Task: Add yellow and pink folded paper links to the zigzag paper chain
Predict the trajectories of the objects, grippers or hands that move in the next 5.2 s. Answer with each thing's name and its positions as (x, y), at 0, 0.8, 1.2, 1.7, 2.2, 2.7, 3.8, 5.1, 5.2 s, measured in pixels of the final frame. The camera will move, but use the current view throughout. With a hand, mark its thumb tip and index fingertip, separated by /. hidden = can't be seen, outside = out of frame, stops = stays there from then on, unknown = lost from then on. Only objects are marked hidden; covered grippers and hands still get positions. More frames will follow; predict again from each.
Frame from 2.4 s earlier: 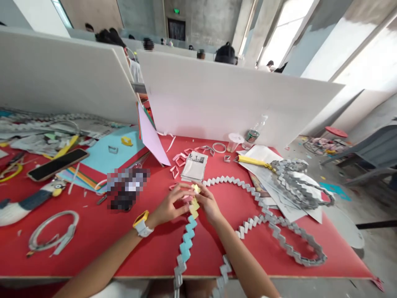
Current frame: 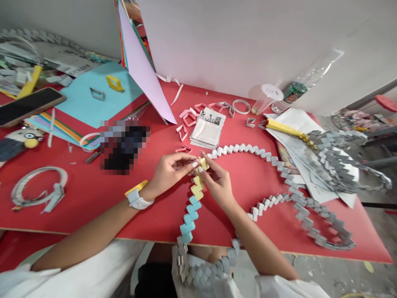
left hand: (197, 165)/(195, 160) (196, 164)/(192, 163) (195, 165)/(195, 165) (193, 168)/(196, 170) (192, 166)/(195, 153) (193, 166)/(193, 158) (194, 164)/(194, 157) (193, 169)/(193, 167) (193, 168)/(192, 168)

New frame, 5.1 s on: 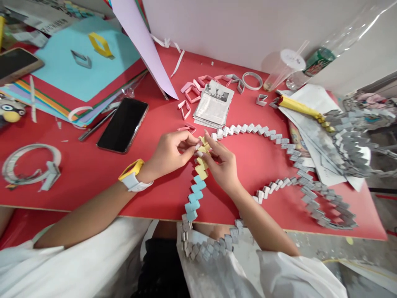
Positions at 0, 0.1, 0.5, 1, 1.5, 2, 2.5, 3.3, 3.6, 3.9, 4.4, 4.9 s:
left hand: (199, 148)/(199, 146) (199, 147)/(197, 147) (199, 145)/(197, 146) (199, 145)/(203, 131) (202, 147)/(203, 140) (202, 147)/(202, 144) (203, 146)/(204, 142) (203, 146)/(202, 135) (204, 146)/(204, 142) (202, 149)/(204, 150) (202, 147)/(203, 146) (203, 152)/(201, 150)
right hand: (202, 153)/(202, 132) (201, 154)/(201, 132) (200, 154)/(203, 132) (201, 151)/(208, 128) (203, 152)/(208, 130) (203, 153)/(207, 130) (205, 152)/(210, 128) (207, 151)/(214, 126) (208, 150)/(213, 129) (207, 152)/(213, 129) (206, 154)/(209, 129) (211, 150)/(209, 143)

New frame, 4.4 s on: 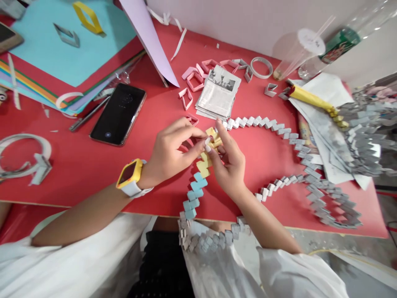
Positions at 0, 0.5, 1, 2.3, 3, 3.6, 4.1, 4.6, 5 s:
zigzag paper chain: (200, 180) (200, 184) (203, 181) (205, 180) (206, 181) (211, 181) (205, 188) (205, 185) (205, 190)
pink folded paper link: hidden hidden (207, 142) (204, 141) (198, 142) (209, 139) (205, 140) hidden hidden
left hand: (207, 141)/(208, 140) (208, 146)/(206, 145) (208, 143)/(212, 138) (202, 141)/(209, 141) (201, 145)/(205, 142) (207, 149)/(214, 130) (209, 145)/(214, 142) (208, 142)/(209, 140) (205, 145)/(209, 142)
right hand: (211, 149)/(215, 121) (216, 145)/(215, 137) (219, 142)/(218, 131) (220, 146)/(219, 129) (216, 150)/(216, 133) (224, 147)/(230, 129) (222, 150)/(217, 133) (219, 149)/(224, 135) (220, 153)/(228, 161)

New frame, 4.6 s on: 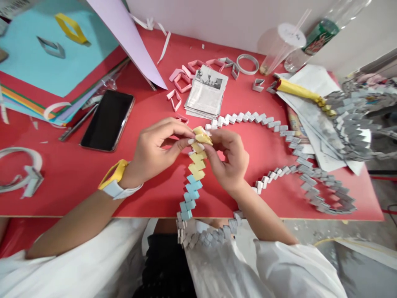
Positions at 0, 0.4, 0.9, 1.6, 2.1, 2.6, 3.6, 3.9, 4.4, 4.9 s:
zigzag paper chain: (194, 182) (193, 186) (193, 182) (193, 185) (189, 187) (188, 187) (186, 186) (195, 177) (179, 181) (178, 178)
pink folded paper link: hidden hidden hidden hidden hidden (186, 140) (200, 129) (204, 126) (199, 136) (195, 134)
left hand: (194, 140)/(196, 138) (191, 143)/(194, 140) (192, 147)/(199, 134) (187, 141)/(191, 138) (185, 142)/(194, 143) (193, 140)/(194, 138) (192, 143)/(194, 142) (199, 152)/(196, 130) (197, 158)/(195, 164) (195, 141)/(198, 135)
right hand: (206, 145)/(208, 131) (206, 149)/(214, 157) (205, 148)/(206, 154) (209, 151)/(203, 146) (207, 146)/(193, 137) (207, 147)/(199, 127) (204, 146)/(202, 125) (216, 135)/(216, 116) (210, 137)/(207, 121) (207, 140)/(207, 123)

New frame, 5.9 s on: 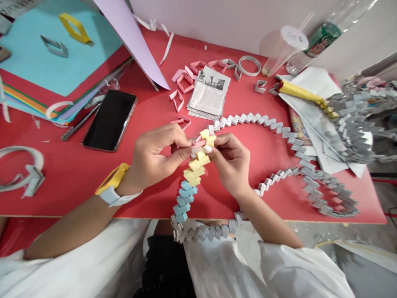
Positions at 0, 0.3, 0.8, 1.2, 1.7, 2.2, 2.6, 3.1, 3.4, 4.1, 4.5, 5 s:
zigzag paper chain: (189, 188) (194, 187) (201, 186) (207, 187) (211, 188) (214, 193) (217, 192) (212, 193) (212, 191) (214, 200) (220, 201) (217, 199)
pink folded paper link: (199, 143) (196, 142) (199, 149) (202, 148) (210, 143) (206, 156) (204, 157) (205, 150) (206, 148) (215, 155) (219, 157) (213, 151)
left hand: (198, 149)/(188, 153) (191, 150)/(194, 133) (199, 147)/(199, 147) (202, 150)/(199, 150) (196, 151)/(202, 153) (203, 156)/(204, 150) (205, 161)/(204, 145) (202, 155)/(204, 152) (206, 159)/(204, 141) (207, 166)/(202, 149) (208, 165)/(204, 155) (207, 162)/(206, 155)
right hand: (204, 147)/(210, 148) (205, 145)/(208, 139) (207, 144)/(209, 149) (208, 151)/(216, 154) (208, 155)/(217, 158) (210, 153)/(212, 157) (208, 155)/(211, 157) (210, 145)/(212, 149) (212, 144)/(214, 148) (211, 150)/(211, 141) (216, 146)/(233, 149) (221, 150)/(219, 152)

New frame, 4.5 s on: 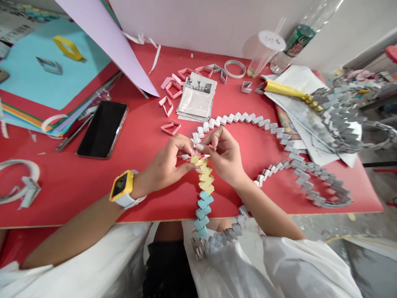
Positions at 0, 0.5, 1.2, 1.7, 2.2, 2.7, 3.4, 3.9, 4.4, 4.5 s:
zigzag paper chain: (206, 197) (204, 195) (206, 197) (203, 199) (197, 208) (197, 208) (194, 220) (203, 180) (200, 179) (197, 184)
pink folded paper link: (203, 156) (197, 150) (198, 152) (199, 154) (199, 160) (194, 157) (204, 162) (206, 138) (210, 127) (202, 127)
pink folded paper link: (171, 128) (171, 128) (171, 128) (171, 128) (171, 128) (166, 127) (220, 129) (226, 131) (235, 136) (234, 139)
left hand: (195, 165)/(190, 155) (194, 161)/(192, 155) (196, 171)/(199, 165) (191, 164)/(193, 159) (194, 168)/(197, 168) (195, 163)/(190, 158) (193, 172)/(192, 173) (212, 144)/(211, 133) (205, 139)/(201, 135) (202, 138)/(197, 129)
right hand: (197, 144)/(216, 147) (202, 148)/(203, 150) (199, 143)/(204, 152) (197, 151)/(196, 150) (211, 127)/(212, 133) (161, 135)/(162, 122) (216, 131)/(221, 116) (223, 136)/(230, 138) (218, 134)/(218, 134) (218, 134)/(219, 133)

